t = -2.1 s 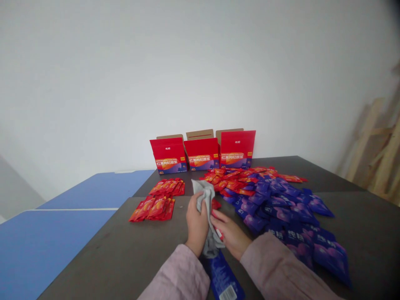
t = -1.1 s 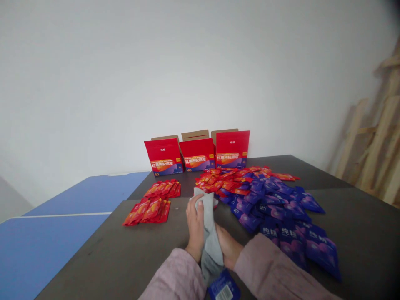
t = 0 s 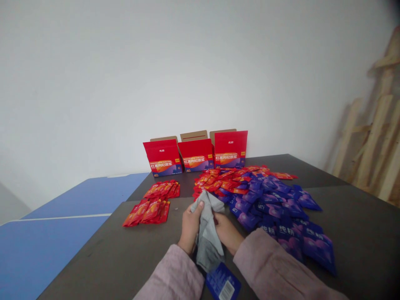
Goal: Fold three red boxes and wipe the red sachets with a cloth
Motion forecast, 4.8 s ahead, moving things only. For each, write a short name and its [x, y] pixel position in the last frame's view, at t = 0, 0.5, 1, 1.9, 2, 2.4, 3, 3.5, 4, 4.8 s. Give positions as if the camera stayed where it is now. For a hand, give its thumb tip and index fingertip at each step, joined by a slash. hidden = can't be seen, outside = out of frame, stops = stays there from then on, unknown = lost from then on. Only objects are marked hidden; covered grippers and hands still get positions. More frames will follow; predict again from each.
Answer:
gray cloth: [209, 229] [210, 222] [207, 221] [213, 226] [213, 226] [219, 220] [226, 228] [221, 221] [228, 228] [217, 239]
red sachet: hidden hidden [215, 211] [217, 199] [218, 199] [220, 198] [223, 197] [232, 205] [237, 202] [226, 204]
left hand: [205, 202]/[205, 204] [206, 203]/[206, 199] [199, 200]/[203, 200] [215, 209]/[208, 200] [212, 207]/[206, 199] [216, 213]/[216, 197] [222, 223]/[233, 216] [211, 207]/[208, 196] [220, 222]/[229, 217] [221, 212]/[221, 217]

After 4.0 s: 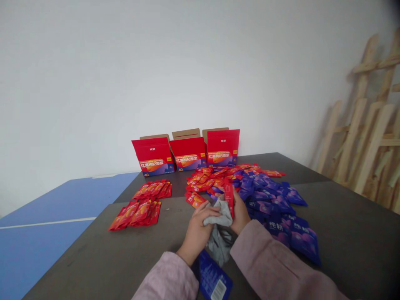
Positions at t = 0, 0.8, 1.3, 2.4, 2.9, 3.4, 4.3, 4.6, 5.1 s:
gray cloth: [219, 228] [208, 241] [208, 241] [208, 241] [208, 241] [210, 225] [196, 220] [202, 218] [202, 211]
red sachet: [229, 201] [218, 203] [202, 203] [135, 214] [149, 212] stops
red sachet: [196, 201] [196, 201] [196, 201] [196, 201] [196, 201] [196, 201] [203, 204] [213, 214] [211, 209]
left hand: [212, 222]/[221, 216] [213, 211]/[213, 217] [193, 206]/[191, 212] [129, 214]/[130, 218] [143, 202]/[144, 203] [215, 236]/[214, 219] [178, 210]/[179, 204] [208, 229]/[209, 209] [184, 210]/[190, 203]
right hand: [230, 185]/[221, 189] [221, 192]/[225, 193] [204, 207]/[199, 204] [153, 245]/[152, 222] [175, 221]/[170, 215] [206, 201]/[203, 199] [202, 211]/[201, 208] [212, 218]/[206, 213] [210, 221]/[206, 211]

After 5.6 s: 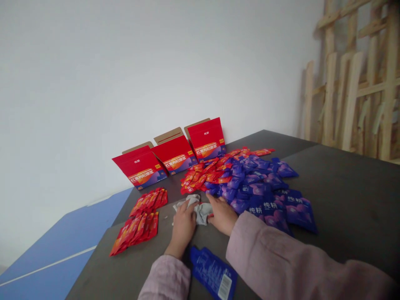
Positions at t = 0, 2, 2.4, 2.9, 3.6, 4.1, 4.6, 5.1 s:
gray cloth: [195, 209] [195, 211] [196, 212] [193, 210] [185, 211] [183, 211] [190, 243] [190, 243]
red sachet: hidden [209, 219] [206, 221] [204, 223] [204, 219] [208, 196] [197, 201] [184, 206]
left hand: [193, 213]/[199, 203] [192, 217]/[197, 207] [201, 220]/[206, 207] [189, 213]/[193, 204] [185, 214]/[188, 205] [187, 214]/[189, 206] [196, 207]/[201, 205] [179, 207]/[183, 214]
right hand: [210, 219]/[206, 195] [206, 228]/[206, 215] [209, 224]/[207, 212] [207, 228]/[207, 214] [209, 224]/[206, 209] [218, 197]/[213, 201] [204, 210]/[204, 215] [198, 224]/[186, 218]

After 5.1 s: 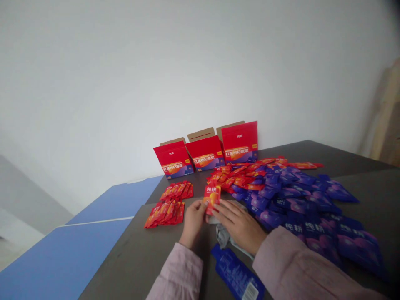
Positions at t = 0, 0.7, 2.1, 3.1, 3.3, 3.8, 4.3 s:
gray cloth: [225, 233] [225, 233] [245, 219] [229, 207] [225, 210] [229, 211] [213, 198]
red sachet: [212, 201] [179, 211] [185, 212] stops
red sachet: hidden hidden [249, 184] [233, 224] [235, 224] [233, 217] [231, 210]
left hand: [207, 201]/[209, 208] [175, 211]/[174, 214] [241, 226]/[240, 207] [221, 210]/[221, 197] [226, 213]/[230, 205] [227, 212]/[232, 202] [208, 204]/[212, 196]
right hand: [224, 222]/[213, 213] [225, 223]/[217, 220] [250, 194]/[244, 190] [235, 214]/[230, 207] [234, 217]/[232, 209] [235, 216]/[231, 210] [242, 213]/[235, 208]

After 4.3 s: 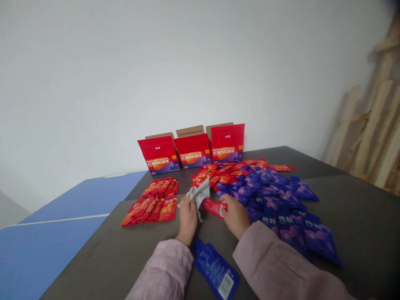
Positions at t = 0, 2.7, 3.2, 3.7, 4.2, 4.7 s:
gray cloth: [198, 195] [203, 208] [208, 207] [214, 207] [202, 196] [207, 207]
red sachet: [214, 208] [217, 219] [219, 221] [219, 224] [215, 215] [228, 189]
left hand: [193, 201]/[196, 194] [206, 210]/[210, 203] [212, 214]/[217, 207] [217, 216]/[225, 210] [198, 202]/[200, 196] [209, 210]/[207, 198]
right hand: [224, 210]/[218, 206] [220, 218]/[219, 205] [220, 217]/[219, 207] [218, 215]/[215, 208] [220, 213]/[221, 214] [231, 190]/[234, 194]

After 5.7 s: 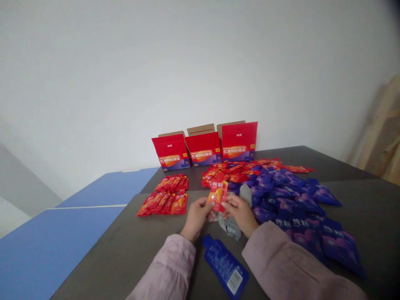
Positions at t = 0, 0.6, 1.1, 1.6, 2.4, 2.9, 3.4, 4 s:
gray cloth: [231, 220] [231, 220] [231, 220] [231, 220] [226, 210] [225, 210] [227, 208] [218, 204]
red sachet: [217, 196] [170, 200] [170, 200] [174, 202] stops
red sachet: hidden hidden hidden hidden [242, 176] [242, 177] [238, 178] [230, 186]
left hand: [216, 201]/[215, 207] [171, 199]/[174, 203] [172, 202]/[166, 202] [200, 198]/[199, 195] [235, 229]/[237, 209] [236, 230]/[238, 210] [232, 227]/[238, 210] [208, 205]/[209, 196]
right hand: [221, 203]/[223, 203] [223, 204]/[224, 203] [224, 204]/[224, 203] [223, 205]/[222, 204] [233, 190]/[233, 181] [240, 185]/[236, 182] [248, 183]/[238, 182] [242, 193]/[244, 191]

